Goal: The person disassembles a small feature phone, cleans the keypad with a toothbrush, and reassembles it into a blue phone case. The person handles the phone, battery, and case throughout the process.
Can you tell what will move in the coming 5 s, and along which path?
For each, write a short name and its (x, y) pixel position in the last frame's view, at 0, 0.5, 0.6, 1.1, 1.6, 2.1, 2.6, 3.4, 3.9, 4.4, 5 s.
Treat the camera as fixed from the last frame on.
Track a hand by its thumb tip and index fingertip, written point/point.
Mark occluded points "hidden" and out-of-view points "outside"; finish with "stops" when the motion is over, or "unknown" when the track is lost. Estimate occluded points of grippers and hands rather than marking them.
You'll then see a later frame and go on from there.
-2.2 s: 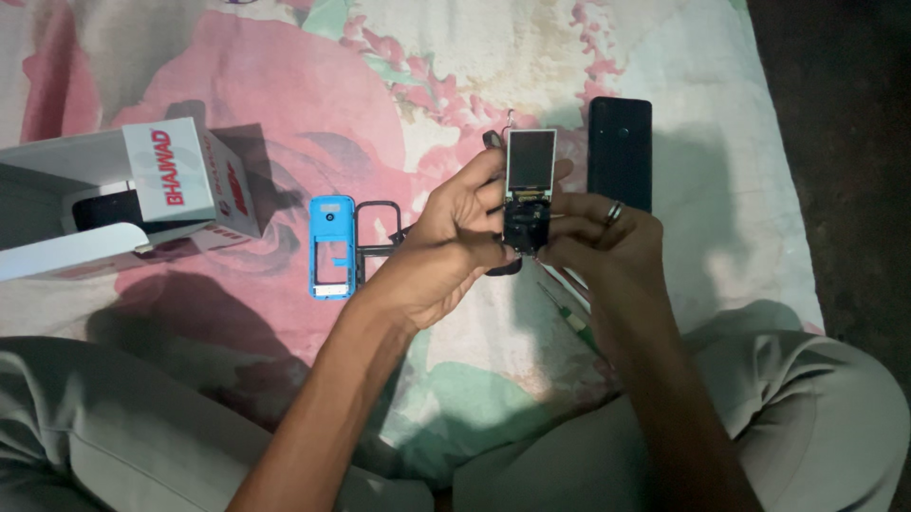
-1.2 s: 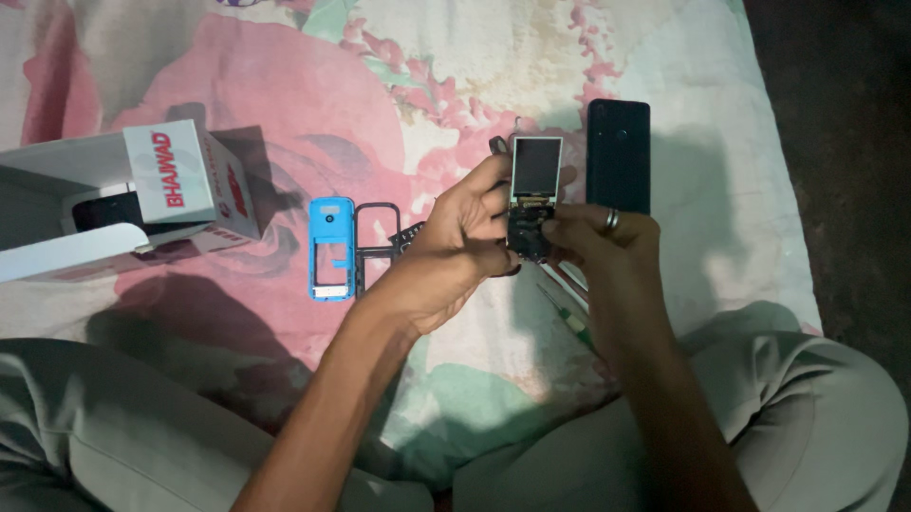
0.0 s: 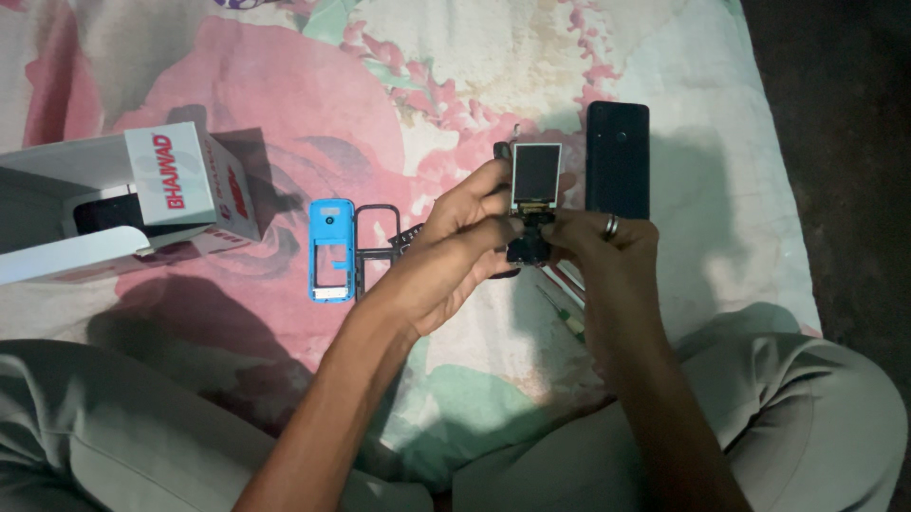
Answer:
phone circuit board with screen: (532, 206) (532, 208) (532, 208) (534, 208) (531, 211) (518, 211) (519, 211) (514, 209) (505, 206) stops
left hand: (516, 230)/(544, 171) (515, 230)/(539, 172) (521, 227)/(541, 177) (526, 228)/(547, 174) (517, 230)/(541, 175) (503, 235)/(528, 185) (512, 235)/(536, 177) (505, 235)/(522, 178) (499, 247)/(517, 183) (499, 245)/(516, 181) (496, 242)/(517, 174)
right hand: (556, 232)/(540, 238) (539, 231)/(534, 228) (537, 225)/(531, 225) (540, 220)/(531, 217) (531, 229)/(523, 220) (536, 223)/(523, 225) (538, 221)/(519, 225) (531, 233)/(516, 222) (524, 241)/(506, 221) (520, 244)/(509, 225) (507, 251)/(505, 230)

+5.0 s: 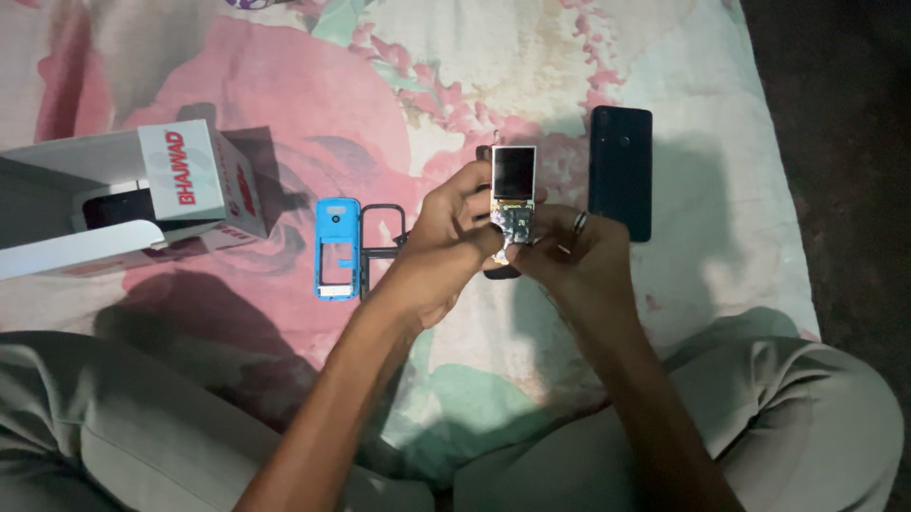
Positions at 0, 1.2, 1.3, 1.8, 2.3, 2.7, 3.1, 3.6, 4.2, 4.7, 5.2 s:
phone circuit board with screen: (512, 205) (463, 226) (476, 230) (489, 254) (435, 281) (448, 305) (434, 321) (425, 344) (437, 345) (436, 342) (447, 327)
blue phone housing: (337, 249) (337, 249) (337, 249) (337, 249) (337, 249) (337, 249) (337, 249) (342, 234) (353, 242) (362, 244) (339, 226)
black phone front frame: (383, 252) (383, 252) (383, 252) (383, 252) (383, 252) (383, 252) (383, 252) (383, 252) (364, 253) (385, 235) (385, 229)
left hand: (503, 241)/(524, 175) (446, 152)/(501, 201) (458, 152)/(515, 219) (484, 183)/(522, 262) (464, 283)/(457, 283) (467, 315)/(432, 285) (455, 323)/(434, 282) (355, 275)/(313, 214) (353, 283)/(312, 234) (390, 278)/(329, 204) (373, 279)/(309, 205)
right hand: (513, 250)/(512, 230) (542, 228)/(532, 205) (536, 220)/(517, 217) (537, 231)/(523, 211) (479, 275)/(468, 247) (469, 296)/(450, 271) (460, 301)/(445, 281) (453, 323)/(433, 305) (458, 331)/(434, 305) (457, 338)/(432, 308) (469, 313)/(450, 290)

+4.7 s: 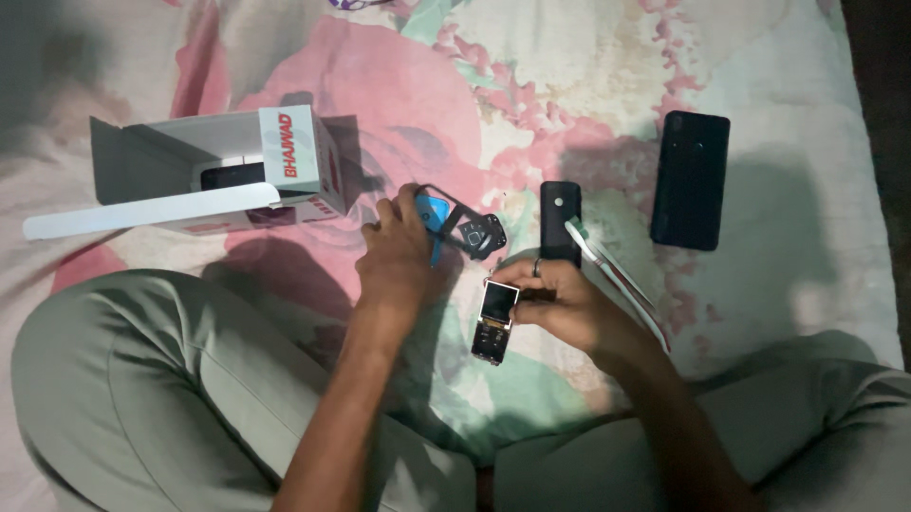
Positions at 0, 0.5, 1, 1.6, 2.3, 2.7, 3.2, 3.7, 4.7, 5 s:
phone circuit board with screen: (494, 321) (506, 308) (511, 304) (510, 325) (512, 323) (519, 333) (520, 329) (518, 330) (527, 314) (533, 310)
blue phone housing: (430, 228) (411, 208) (460, 230) (440, 188) (498, 260) stops
left hand: (456, 259)/(409, 186) (441, 258)/(391, 185) (456, 241)/(463, 203) (443, 199)/(422, 135) (505, 293)/(505, 267) (512, 317)/(504, 275) (510, 314)/(506, 281) (509, 311)/(499, 274) (515, 298)/(513, 284) (514, 290)/(508, 276)
right hand: (514, 320)/(493, 290) (528, 297)/(512, 274) (531, 295)/(517, 279) (533, 322)/(509, 298) (544, 316)/(512, 282) (548, 314)/(514, 282) (536, 310)/(518, 273) (507, 307)/(529, 317) (547, 301)/(537, 285) (537, 286)/(531, 272)

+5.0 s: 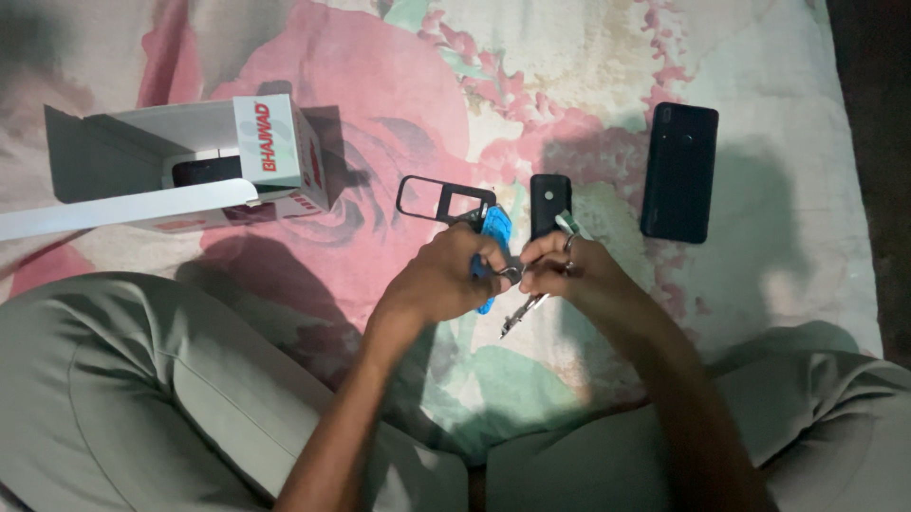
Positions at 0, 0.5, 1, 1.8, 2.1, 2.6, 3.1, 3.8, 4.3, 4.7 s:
phone circuit board with screen: (525, 307) (539, 297) (543, 274) (547, 265) (540, 265) (528, 261) (522, 246) (527, 235) (530, 238) (522, 237)
blue phone housing: (491, 259) (501, 250) (514, 256) (511, 250) (513, 248) (511, 248) (502, 230) stops
left hand: (506, 287)/(500, 272) (488, 273)/(505, 235) (518, 293)/(533, 235) (520, 267)/(524, 232) (507, 234)/(522, 222) (506, 218)/(522, 219) (489, 202)/(518, 202) (481, 205)/(502, 184) (489, 220)/(500, 186) (484, 219)/(493, 185)
right hand: (530, 283)/(524, 268) (546, 268)/(539, 262) (546, 238)/(550, 234) (518, 258)/(517, 232) (529, 269)/(527, 221) (513, 267)/(547, 203) (502, 278)/(543, 199) (521, 265)/(541, 236) (528, 271)/(553, 243) (521, 268)/(542, 250)

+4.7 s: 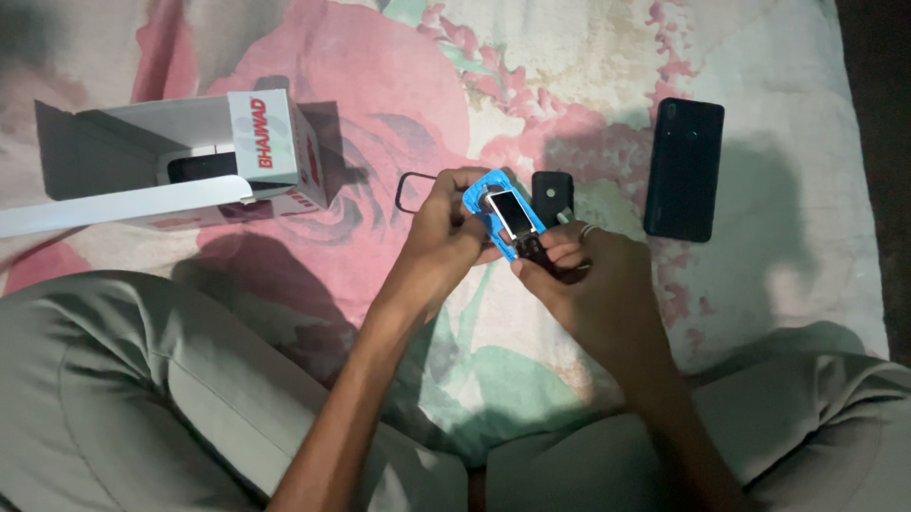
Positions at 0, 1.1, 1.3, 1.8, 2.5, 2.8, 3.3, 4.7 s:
phone circuit board with screen: (524, 236) (529, 220) (528, 222) (531, 219) (532, 226) (530, 225) (536, 221) (528, 217)
blue phone housing: (503, 225) (507, 230) (509, 233) (513, 235) (505, 234) (503, 233) (506, 230) (518, 243)
left hand: (484, 217)/(494, 182) (486, 215)/(499, 182) (489, 223)/(503, 187) (487, 216)/(506, 186) (493, 200)/(505, 190) (494, 202)/(504, 192) (493, 196)/(501, 186) (479, 196)/(511, 214)
right hand: (522, 268)/(544, 250) (542, 245)/(527, 245) (545, 239)/(531, 245) (536, 248)/(529, 242) (528, 259)/(554, 238) (527, 261)/(554, 236) (537, 248)/(549, 231) (532, 249)/(539, 228)

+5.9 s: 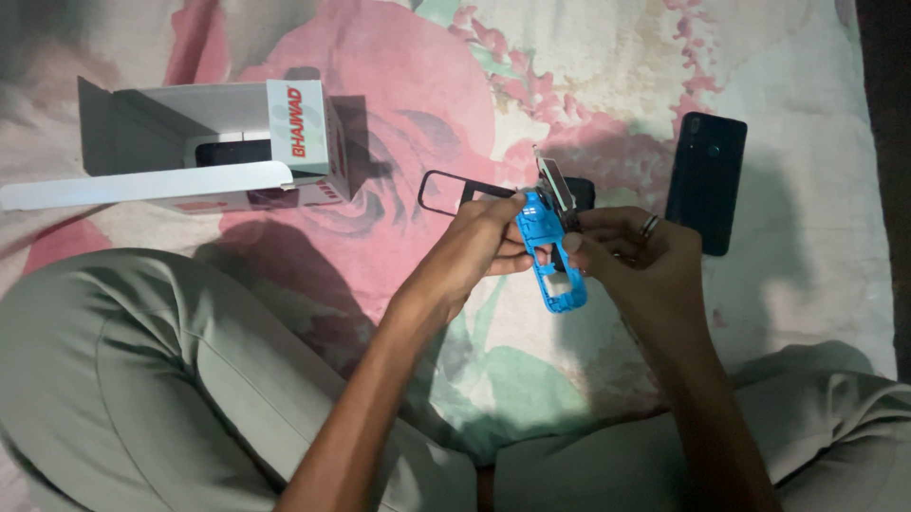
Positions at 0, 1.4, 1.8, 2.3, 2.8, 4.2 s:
phone circuit board with screen: (567, 213) (564, 215) (551, 222) (552, 222) (542, 230) (552, 237)
blue phone housing: (548, 250) (546, 247) (540, 245) (547, 235) (554, 234) (575, 241)
left hand: (520, 193)/(544, 235) (513, 192)/(540, 231) (512, 198)/(538, 231) (537, 220)/(559, 222) (540, 221)/(552, 219) (579, 263)/(576, 195)
right hand: (569, 245)/(575, 224) (567, 247)/(572, 228) (562, 254)/(565, 237) (563, 257)/(567, 238) (562, 246)/(568, 240) (587, 233)/(598, 217)

